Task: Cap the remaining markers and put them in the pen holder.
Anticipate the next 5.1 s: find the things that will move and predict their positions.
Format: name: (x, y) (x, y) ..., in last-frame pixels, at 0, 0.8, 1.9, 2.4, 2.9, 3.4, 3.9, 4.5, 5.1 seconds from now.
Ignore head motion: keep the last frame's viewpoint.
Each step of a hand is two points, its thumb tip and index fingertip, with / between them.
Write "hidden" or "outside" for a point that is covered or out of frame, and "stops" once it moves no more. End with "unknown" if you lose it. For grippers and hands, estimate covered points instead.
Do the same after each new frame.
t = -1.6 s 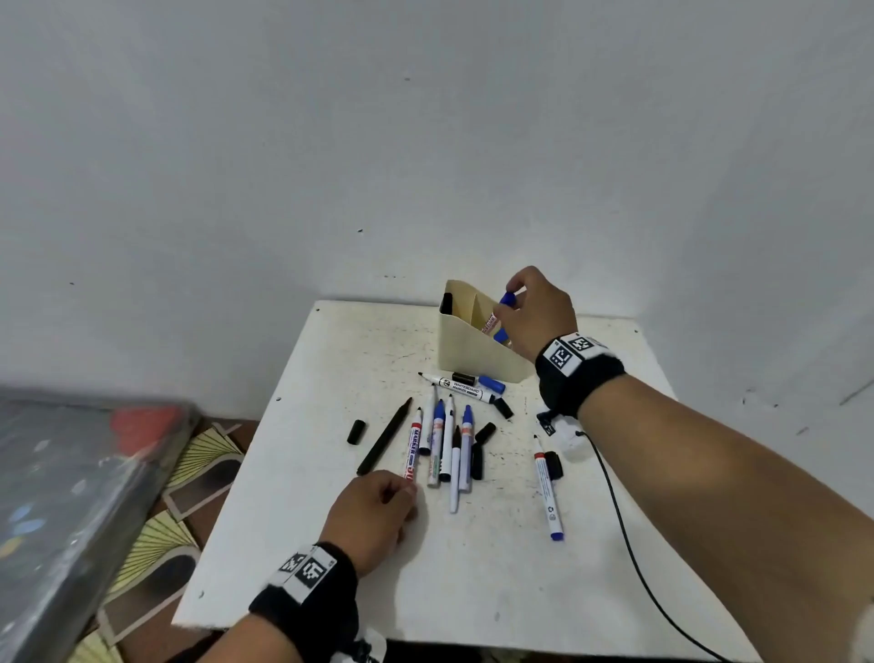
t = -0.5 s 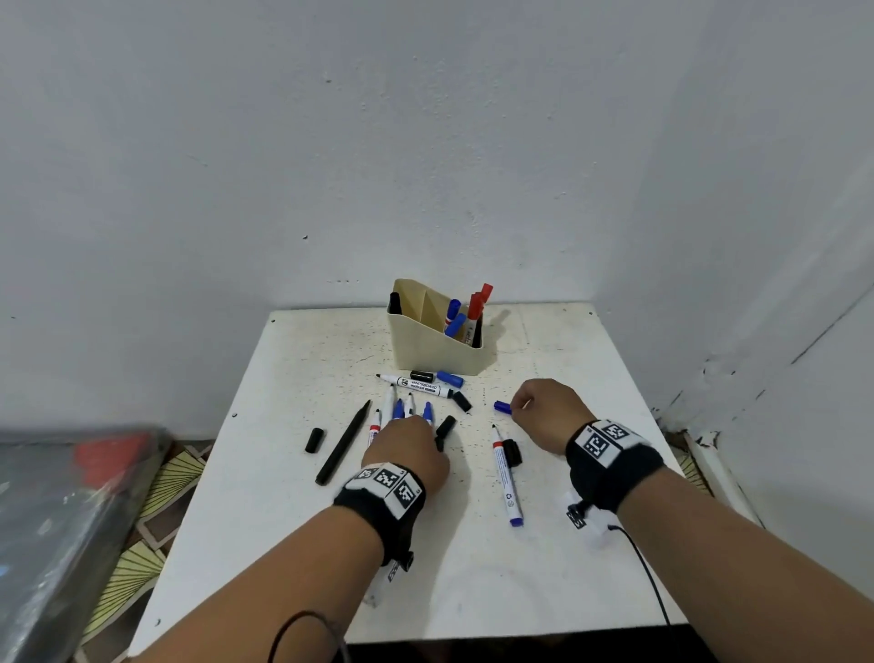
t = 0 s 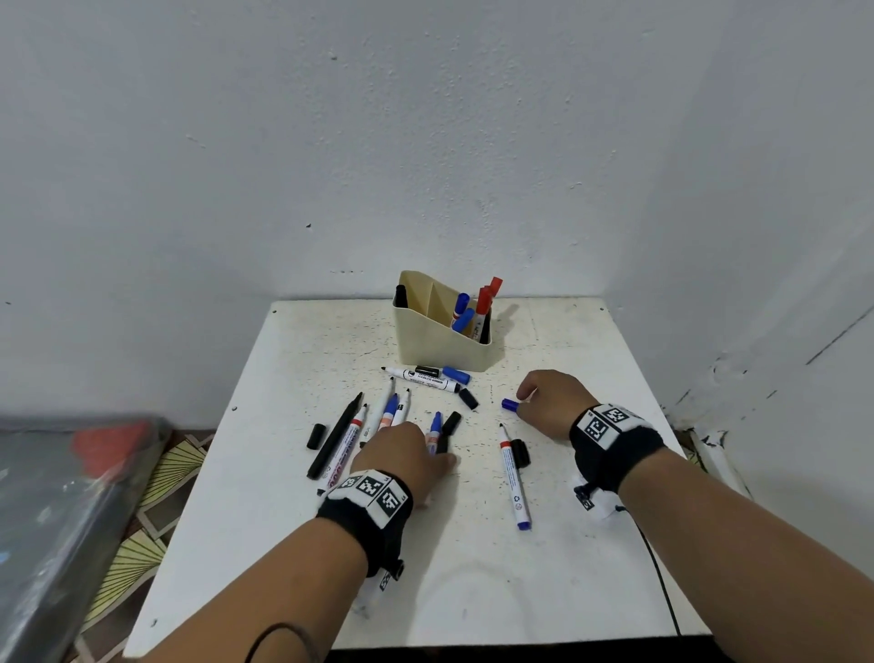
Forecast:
blue paint marker with orange band: (434, 432) (425, 423) (459, 476) (448, 430) (457, 260) (445, 311) stops
light blue marker cap: (456, 375) (460, 367) (485, 379) (455, 355) (479, 230) (446, 310) stops
blue paint marker with orange band: (389, 413) (389, 413) (389, 413) (389, 413) (389, 413) (389, 413) (389, 413) (409, 436) (368, 455)
left hand: (456, 453)/(420, 463) (427, 459)/(402, 470) (436, 502)/(442, 506) (450, 459)/(452, 457) (390, 492)/(391, 506) (409, 467)/(415, 471) (437, 457)/(431, 460) (411, 464)/(398, 486) (376, 490)/(370, 493)
right hand: (525, 405)/(520, 397) (470, 370)/(457, 353) (496, 377)/(496, 362) (466, 352)/(461, 328) (480, 233)/(481, 215) (450, 289)/(451, 282) (553, 410)/(545, 408) (550, 406)/(540, 404) (525, 409)/(515, 397)

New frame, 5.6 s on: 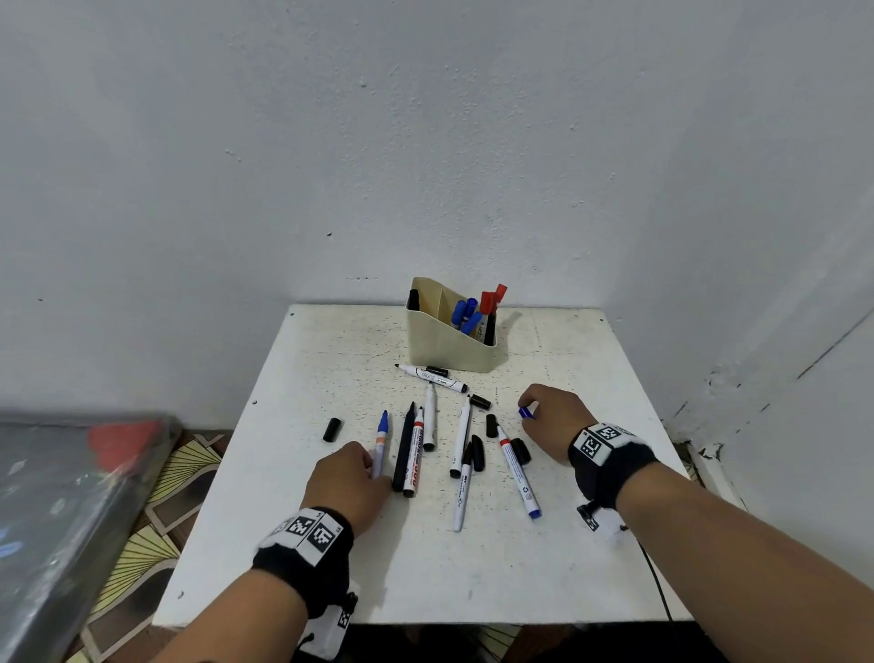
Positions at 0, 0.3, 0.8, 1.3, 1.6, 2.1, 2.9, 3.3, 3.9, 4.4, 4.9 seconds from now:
dark blue marker cap: (526, 411) (525, 411) (521, 402) (536, 376) (530, 376) (522, 381) (554, 398) (553, 409) (565, 410) (569, 451) (555, 445)
whiteboard marker with blue end: (519, 474) (519, 474) (519, 474) (519, 474) (519, 474) (519, 474) (519, 474) (519, 474) (519, 474) (519, 474) (510, 454)
whiteboard marker with red label and black end: (414, 454) (414, 454) (425, 438) (479, 484) (487, 521) (481, 520) (493, 436) (456, 442) (359, 438) (386, 454) (404, 455)
blue paint marker with orange band: (380, 446) (416, 463) stops
left hand: (386, 462)/(370, 470) (412, 452)/(399, 458) (415, 467)/(410, 469) (446, 489)/(445, 504) (451, 499)/(454, 519) (448, 498)/(456, 512) (453, 425)/(476, 433) (437, 423)/(459, 426) (350, 446)/(356, 456) (375, 470)/(368, 483) (422, 458)/(419, 480)
right hand: (529, 418)/(522, 407) (528, 420)/(522, 409) (530, 396)/(529, 394) (554, 366)/(552, 363) (548, 364)/(546, 360) (540, 370)/(539, 365) (564, 387)/(571, 376) (529, 417)/(516, 405) (547, 420)/(544, 406) (550, 448)/(535, 447) (515, 480)/(529, 497)

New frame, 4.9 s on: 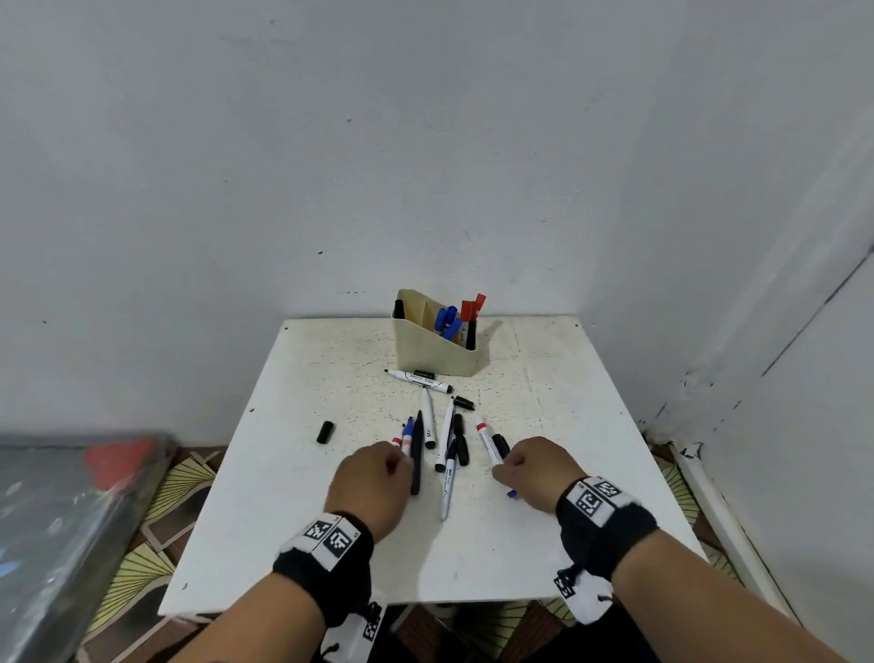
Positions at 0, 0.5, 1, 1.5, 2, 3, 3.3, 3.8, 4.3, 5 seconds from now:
dark blue marker cap: (526, 430) (505, 419) (490, 384) (485, 386) (471, 386) (505, 258) (470, 266) (446, 302) stops
whiteboard marker with blue end: (490, 447) (433, 422) (426, 432) (423, 430) (424, 424) (471, 286) (452, 291) (443, 314) stops
left hand: (408, 451)/(406, 471) (432, 439)/(431, 465) (412, 443)/(421, 464) (411, 441)/(415, 460) (416, 432)/(405, 467) (380, 476)/(380, 489) (383, 479)/(385, 487) (386, 479)/(379, 484) (413, 458)/(397, 463) (418, 462)/(394, 481)
right hand: (494, 469)/(507, 484) (513, 422)/(494, 407) (496, 390)/(497, 372) (484, 393)/(494, 377) (477, 391)/(479, 376) (493, 259)/(502, 245) (466, 268)/(466, 257) (469, 295)/(470, 293) (537, 433)/(534, 435) (620, 500)/(617, 508)

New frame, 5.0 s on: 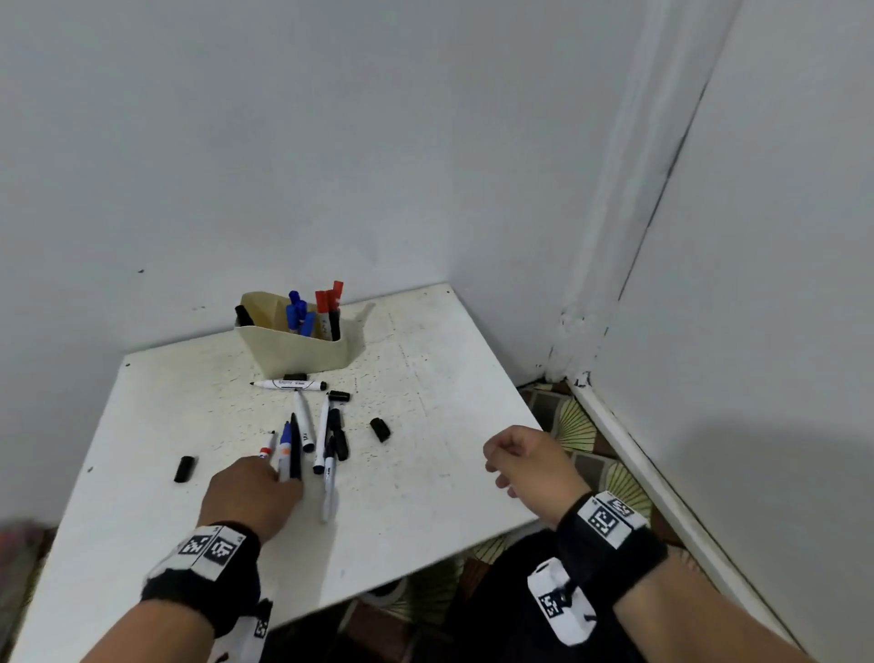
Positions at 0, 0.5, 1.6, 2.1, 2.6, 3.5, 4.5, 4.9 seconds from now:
whiteboard marker with red label and black end: (268, 448) (268, 448) (268, 448) (268, 448) (268, 448) (268, 448) (254, 480) (248, 476)
blue paint marker with orange band: (284, 452) (310, 466) (500, 413) (488, 400) (494, 387) (240, 474) (238, 457) (238, 457)
black marker cap: hidden hidden hidden hidden hidden (462, 421) (364, 447) (372, 446)
left hand: (293, 470)/(269, 498) (309, 471)/(292, 526) (471, 439)/(460, 446) (466, 440)/(446, 446) (470, 433)/(454, 446) (278, 509)/(262, 533) (238, 501)/(219, 507) (241, 503)/(233, 514)
right hand: (488, 450)/(486, 458) (537, 487)/(537, 490) (596, 511)/(593, 520) (532, 528)/(527, 514) (545, 504)/(546, 511) (463, 415)/(456, 410) (357, 438)/(359, 436) (368, 440)/(369, 434)

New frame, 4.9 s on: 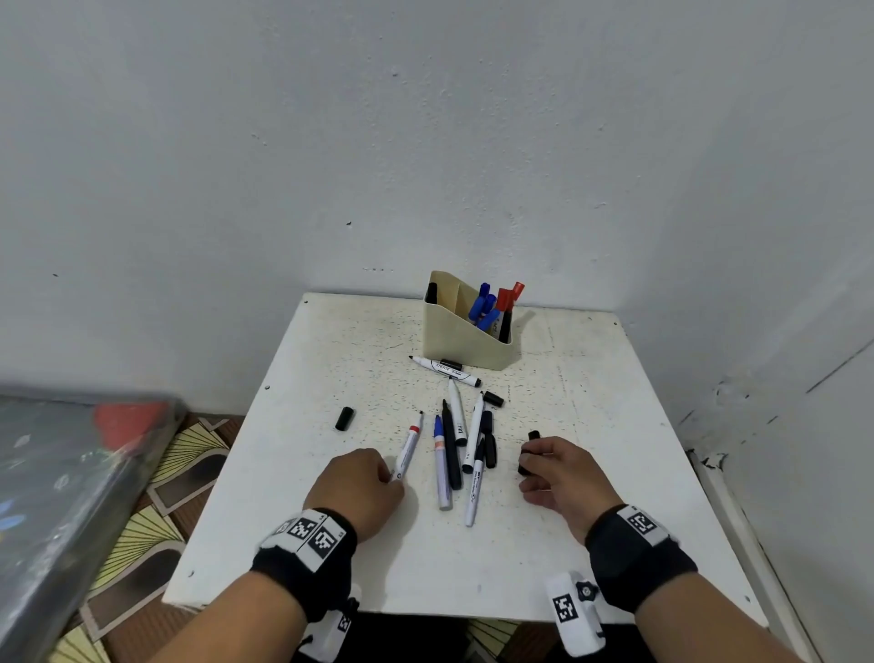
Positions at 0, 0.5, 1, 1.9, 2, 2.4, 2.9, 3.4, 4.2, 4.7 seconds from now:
whiteboard marker with red label and black end: (407, 451) (422, 433) stops
slim white marker with black print: (474, 433) (474, 433) (474, 433) (474, 433) (474, 433) (474, 433) (474, 433) (494, 397) (532, 471) (548, 495)
thin white marker with black neck: (474, 488) (474, 488) (474, 488) (492, 455) (489, 445) (470, 416) hidden hidden (507, 450) (507, 450)
wide black marker cap: (534, 436) (553, 441) (561, 442) (561, 442) (561, 442) (561, 442) (561, 442) (561, 442) hidden hidden
black marker cap: (524, 466) (550, 465) (586, 460) (582, 460) (582, 457) (587, 466) (587, 464) (581, 460) (581, 435) (595, 443)
left hand: (394, 474)/(384, 482) (353, 431)/(346, 449) (440, 439)/(436, 452) (488, 464)/(476, 467) (490, 457)/(474, 467) (467, 424)/(453, 431) (492, 427)/(475, 419) (491, 411)/(475, 419) (515, 501)/(508, 522) (527, 527)/(520, 546)
right hand: (523, 458)/(522, 452) (551, 460)/(556, 452) (582, 459)/(584, 451) (584, 463)/(581, 449) (586, 460)/(580, 445) (586, 470)/(583, 453) (587, 465)/(582, 448) (583, 458)/(580, 449) (598, 429)/(586, 428) (609, 438)/(604, 430)

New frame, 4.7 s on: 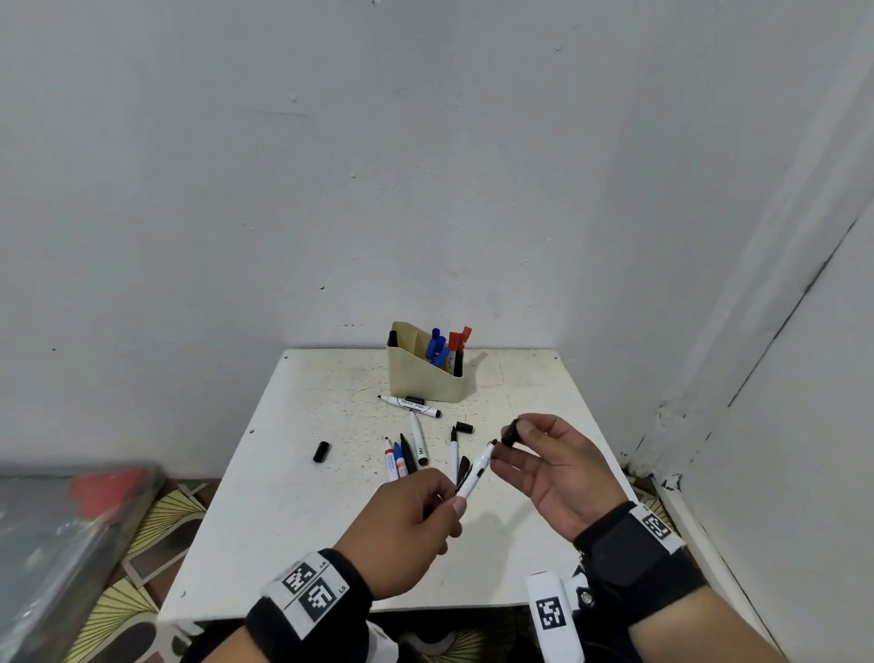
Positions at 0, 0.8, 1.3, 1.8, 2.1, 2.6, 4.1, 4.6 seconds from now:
whiteboard marker with red label and black end: (391, 461) (391, 461) (391, 461) (391, 461) (391, 461) hidden (390, 463) (416, 457)
slim white marker with black print: (475, 473) (430, 517) (431, 507) (426, 502) (425, 489) (398, 465) hidden hidden
black marker cap: (511, 433) (477, 469) (461, 466) (453, 471) (452, 461) (443, 443) (476, 451) (466, 400)
left hand: (459, 497)/(455, 513) (416, 541)/(415, 553) (419, 528)/(418, 543) (416, 514)/(416, 529) (416, 498)/(413, 511) (395, 479)/(387, 476) (396, 462)/(377, 476) (410, 456)/(416, 468)
right hand: (519, 427)/(516, 423) (482, 473)/(482, 460) (467, 467)/(471, 461) (460, 472)/(462, 466) (457, 464)/(460, 461) (448, 455)/(448, 424) (480, 452)/(484, 448) (473, 398)/(474, 393)

